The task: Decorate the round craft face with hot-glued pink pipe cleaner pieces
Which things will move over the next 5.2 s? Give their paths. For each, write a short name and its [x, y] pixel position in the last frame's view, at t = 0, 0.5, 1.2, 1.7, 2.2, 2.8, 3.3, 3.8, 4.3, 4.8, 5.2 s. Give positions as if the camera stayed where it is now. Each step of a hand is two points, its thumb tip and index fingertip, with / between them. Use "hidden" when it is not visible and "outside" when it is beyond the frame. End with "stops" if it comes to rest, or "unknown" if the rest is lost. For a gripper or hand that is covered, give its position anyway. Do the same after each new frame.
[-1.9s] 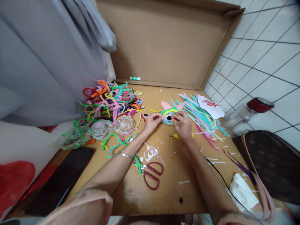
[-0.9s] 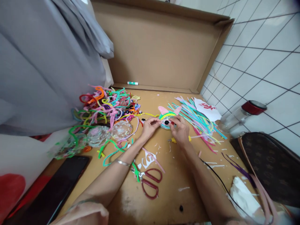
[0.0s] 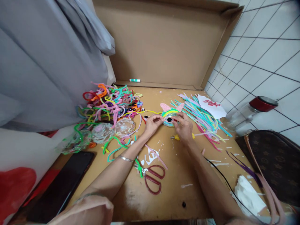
left hand: [165, 120]/[163, 120] [165, 120]/[164, 120] [165, 120]/[164, 120] [165, 120]/[164, 120] [165, 120]/[164, 119] [165, 120]/[163, 119] [165, 120]/[163, 120] [165, 119]/[162, 118] [165, 119]/[163, 119] [165, 118]/[163, 119] [165, 119]/[162, 113]

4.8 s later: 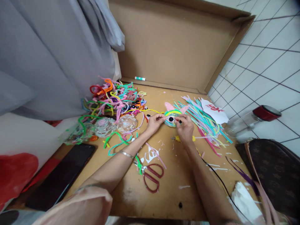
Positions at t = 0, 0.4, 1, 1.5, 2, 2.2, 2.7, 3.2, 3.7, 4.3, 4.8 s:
right hand: [176, 120]/[174, 119] [175, 119]/[174, 119] [175, 119]/[181, 114] [174, 119]/[180, 114] [173, 119]/[177, 115] [172, 119]/[176, 116] [174, 119]/[172, 118] stops

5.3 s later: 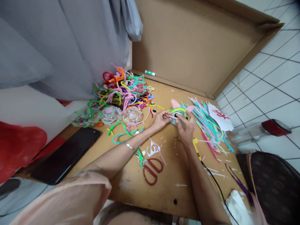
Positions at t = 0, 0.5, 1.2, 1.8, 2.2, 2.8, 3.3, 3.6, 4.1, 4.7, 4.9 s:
short pink pipe cleaner piece: [172, 116] [173, 118] [174, 121] [162, 127] [160, 129] [162, 130] [164, 133] stops
left hand: [174, 120]/[171, 115] [174, 119]/[171, 118] [175, 127]/[170, 117] [161, 125]/[162, 124] [161, 125]/[161, 124] [163, 126]/[163, 123] [167, 131]/[166, 128] [167, 132]/[164, 131] [167, 133]/[164, 131] [168, 132]/[167, 127] [166, 131]/[166, 127]
right hand: [177, 119]/[176, 115] [176, 120]/[175, 118] [179, 124]/[178, 124] [163, 132]/[164, 133] [162, 136]/[161, 136] [161, 133]/[162, 133] [165, 132]/[163, 133] [166, 131]/[165, 132] [166, 131]/[165, 132] [165, 132]/[165, 131] [164, 132]/[161, 130]

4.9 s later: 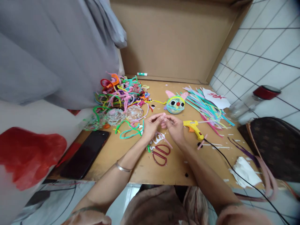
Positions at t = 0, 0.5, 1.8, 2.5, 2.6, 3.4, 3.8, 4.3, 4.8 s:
short pink pipe cleaner piece: [164, 120] [158, 115] stops
yellow hot glue gun: [193, 126] [191, 124] [186, 114] stops
right hand: [163, 118]/[161, 117] [187, 124]/[199, 124] [182, 119]/[187, 115] [184, 119]/[187, 116] [183, 119]/[187, 115] [183, 120]/[187, 116] [183, 120]/[187, 117] stops

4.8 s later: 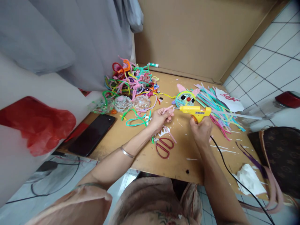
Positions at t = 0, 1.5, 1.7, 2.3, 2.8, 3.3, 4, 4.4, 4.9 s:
short pink pipe cleaner piece: [169, 109] [169, 109] [168, 109] [168, 109] [169, 109] [169, 111] [177, 118] [182, 120] [181, 122]
yellow hot glue gun: [198, 111] [199, 111] [197, 111] [197, 112] [201, 111] [200, 119] [203, 123] stops
left hand: [175, 110]/[172, 112] [176, 110]/[172, 112] [175, 110]/[172, 113] [175, 110]/[172, 112] [176, 110]/[173, 112] [176, 113]/[172, 113] [184, 121]/[177, 121] [182, 118]/[179, 119] [183, 120]/[180, 121]
right hand: [192, 117]/[196, 117] [193, 117]/[197, 117] [192, 117]/[196, 117] [192, 118]/[196, 116] [195, 117]/[199, 116] [196, 122]/[203, 122] [179, 121]/[179, 121] [184, 118]/[183, 122] [182, 119]/[182, 122]

